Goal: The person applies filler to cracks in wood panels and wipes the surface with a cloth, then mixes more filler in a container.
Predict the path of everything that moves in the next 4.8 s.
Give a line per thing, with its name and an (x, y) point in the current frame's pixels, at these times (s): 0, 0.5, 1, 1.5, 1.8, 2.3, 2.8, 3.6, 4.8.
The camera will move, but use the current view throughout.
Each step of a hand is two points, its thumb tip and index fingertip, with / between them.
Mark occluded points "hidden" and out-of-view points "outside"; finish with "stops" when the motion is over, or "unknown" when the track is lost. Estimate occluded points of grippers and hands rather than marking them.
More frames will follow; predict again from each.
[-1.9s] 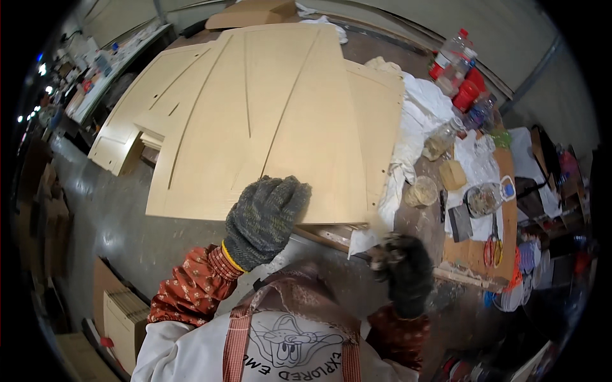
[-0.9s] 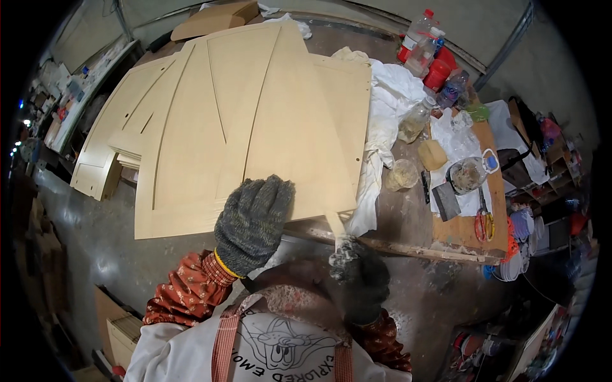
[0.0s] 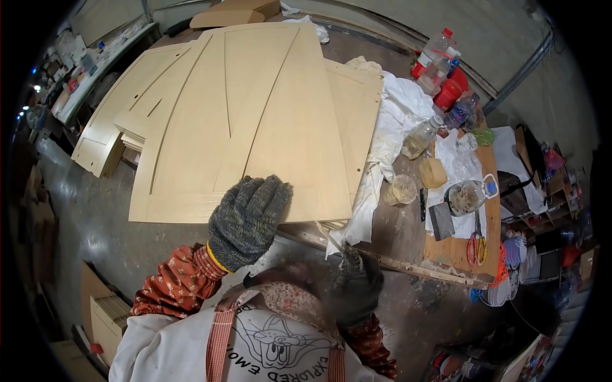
grooved light wood panel: (245, 124) (246, 125) (246, 125) (244, 126) (246, 123) (246, 105) stops
narrow putty spatula: (330, 238) (324, 238) (331, 241) (329, 234) (348, 237) (428, 234) (497, 215) (520, 167) (507, 149)
clear plastic cup of filler: (401, 190) (401, 190) (401, 190) (401, 190) (401, 190) (401, 190) (401, 190) (395, 201) (398, 210)
cut-off clear bottle with blue cap and white handle: (468, 196) (468, 196) (468, 196) (468, 196) (468, 196) (468, 196) (468, 196) (484, 198) (485, 181)
left hand: (264, 214)/(287, 187) (264, 217)/(286, 189) (263, 215)/(286, 188) (262, 216)/(284, 189) (259, 213)/(281, 188) (261, 237)/(269, 206) (408, 224)/(382, 188) (413, 205)/(394, 179) (409, 223)/(406, 204)
right hand: (340, 263)/(348, 247) (339, 265)/(341, 247) (347, 265)/(348, 247) (355, 259)/(354, 247) (365, 264)/(366, 252) (423, 256)/(429, 242) (502, 239)/(500, 226) (517, 198)/(519, 185) (499, 164)/(503, 156)

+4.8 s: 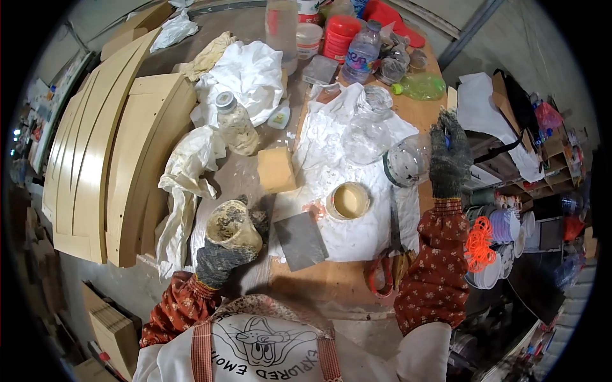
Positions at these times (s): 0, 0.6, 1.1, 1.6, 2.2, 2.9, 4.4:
narrow putty spatula: (451, 101) (389, 195) hidden hidden (351, 200) (369, 210) (356, 207)
clear plastic cup of filler: (232, 227) (298, 227) (342, 267) (347, 263) (341, 249) (312, 216) (286, 225)
cut-off clear bottle with blue cap and white handle: (411, 159) (425, 164) stops
small open tin of beige filler: (348, 202) (348, 202) (352, 210) (347, 199) (359, 208) stops
left hand: (251, 243)/(246, 217) (303, 244)/(307, 196) (339, 255)/(362, 243) (332, 257)/(354, 232) (330, 257)/(352, 230) (309, 235)/(310, 197) (297, 241)/(292, 204)
right hand: (436, 129)/(445, 114) (416, 211)/(415, 194) (372, 232)/(375, 214) (348, 223)/(360, 212) (359, 207)/(364, 209) (405, 221)/(394, 208) (369, 205)/(370, 211)

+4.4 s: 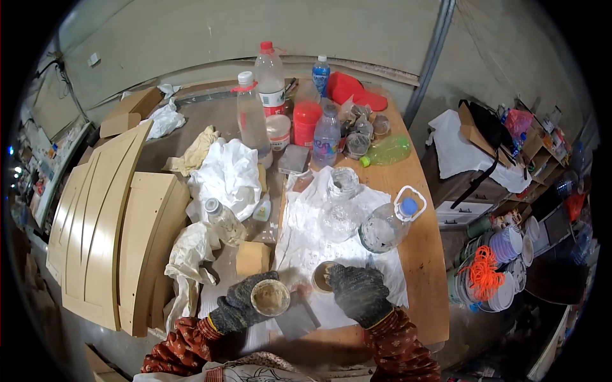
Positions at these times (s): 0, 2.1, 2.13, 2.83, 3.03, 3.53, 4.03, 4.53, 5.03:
narrow putty spatula: (328, 276) hidden hidden (339, 279) (340, 279) (346, 287) (354, 289) (354, 282) (329, 270)
clear plastic cup of filler: (270, 298) (257, 297) stops
small open tin of beige filler: (324, 277) (324, 277) (324, 277) (324, 277) (334, 280) (337, 288) (350, 289) (346, 282) (312, 273)
small bag of reddish-brown powder: (301, 287) (293, 103) (300, 103) (312, 185) stops
left hand: (283, 311)/(275, 280) (274, 107)/(283, 91) (275, 108)/(284, 92) (302, 280)/(332, 241) (326, 292)/(343, 262) (334, 297)/(348, 272) (332, 283)/(362, 263) (331, 284)/(354, 258) (300, 284)/(321, 252)
right hand: (338, 272)/(342, 277) (370, 273)/(376, 282) (366, 271)/(372, 281) (352, 282)/(352, 275) (359, 280)/(358, 268) (381, 286)/(365, 276) (373, 286)/(370, 291) (369, 280)/(359, 281) (359, 278)/(351, 271)

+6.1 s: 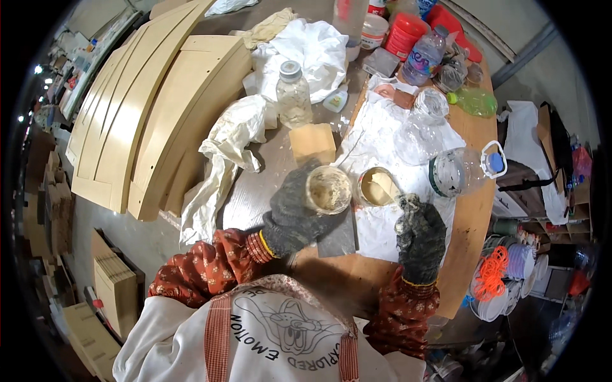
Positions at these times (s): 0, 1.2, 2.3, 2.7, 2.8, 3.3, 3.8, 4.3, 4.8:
narrow putty spatula: (390, 189) (302, 213) hidden hidden hidden (179, 206) (179, 211) hidden hidden
clear plastic cup of filler: (328, 190) (317, 208) (226, 219) (227, 207) (224, 207) (253, 205) (258, 209) (255, 209) (236, 221)
left hand: (348, 208)/(324, 161) (326, 229)/(304, 176) (221, 237)/(225, 186) (217, 223)/(224, 176) (213, 220)/(219, 176) (242, 216)/(235, 175) (233, 223)/(236, 178) (235, 209)/(246, 179) (231, 233)/(231, 188)
right hand: (416, 209)/(412, 205) (326, 238)/(324, 212) (183, 238)/(170, 228) (184, 224)/(183, 196) (195, 221)/(197, 195) (189, 241)/(193, 224) (186, 243)/(195, 224) (178, 245)/(190, 222) (187, 238)/(186, 220)

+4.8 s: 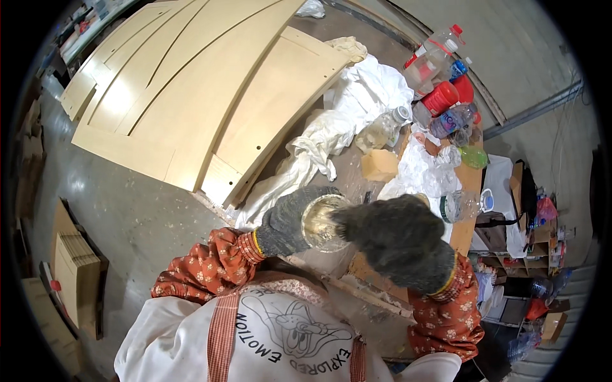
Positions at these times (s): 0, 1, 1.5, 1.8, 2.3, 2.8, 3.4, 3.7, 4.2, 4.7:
narrow putty spatula: hidden hidden (342, 220) (347, 219) (353, 218) (360, 217) hidden hidden hidden hidden
clear plastic cup of filler: (328, 223) (334, 226) (333, 225) (329, 224) (331, 222) (333, 221) (329, 222) (333, 202) (340, 188) (343, 167)
cut-off clear bottle with blue cap and white handle: (464, 205) (464, 205) (464, 205) (464, 205) (464, 205) (464, 205) (464, 205) (464, 205) (459, 206) (442, 201)
left hand: (323, 233)/(334, 191) (337, 247)/(345, 197) (331, 231)/(347, 197) (320, 222)/(338, 198) (329, 224)/(341, 200) (331, 226)/(343, 199) (336, 245)/(338, 206) (346, 223)/(346, 191) (358, 202)/(353, 180) (362, 222)/(342, 173)
right hand: (359, 232)/(349, 215) (373, 224)/(369, 223) (377, 244)/(369, 244) (372, 232)/(363, 224) (378, 232)/(360, 222) (378, 240)/(379, 229) (328, 262)/(352, 244) (410, 249)/(416, 220) (479, 196)/(492, 189) (466, 201)/(478, 181)

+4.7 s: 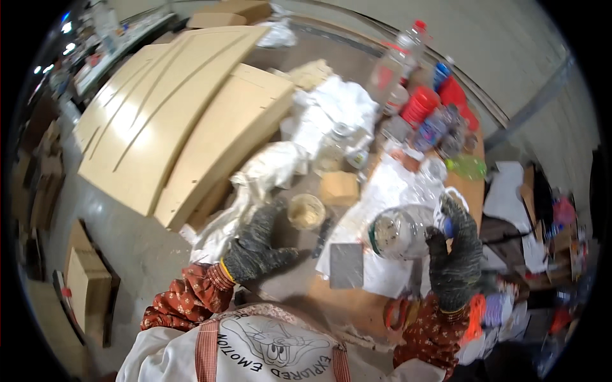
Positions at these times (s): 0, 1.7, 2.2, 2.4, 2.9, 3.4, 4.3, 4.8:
grooved light wood panel: (158, 110) (143, 107) (165, 95) (177, 101) (214, 118) (208, 122) (191, 126) (173, 133)
clear plastic cup of filler: (305, 211) (305, 211) (305, 211) (305, 211) (305, 211) (305, 211) (305, 211) (296, 153)
cut-off clear bottle with blue cap and white handle: (406, 231) (358, 196) stops
left hand: (305, 255)/(291, 204) (135, 186)/(136, 175) (121, 159)/(124, 157) (127, 134)/(130, 138) (155, 136)/(159, 127) (177, 174)/(183, 170) (151, 178)/(156, 185) (168, 194)/(165, 178)
right hand: (438, 230)/(454, 203) (219, 111)/(222, 93) (189, 133)/(204, 117) (181, 164)/(195, 143) (163, 188)/(176, 175) (306, 125)/(323, 115) (263, 213)/(270, 193) (301, 137)/(305, 128)

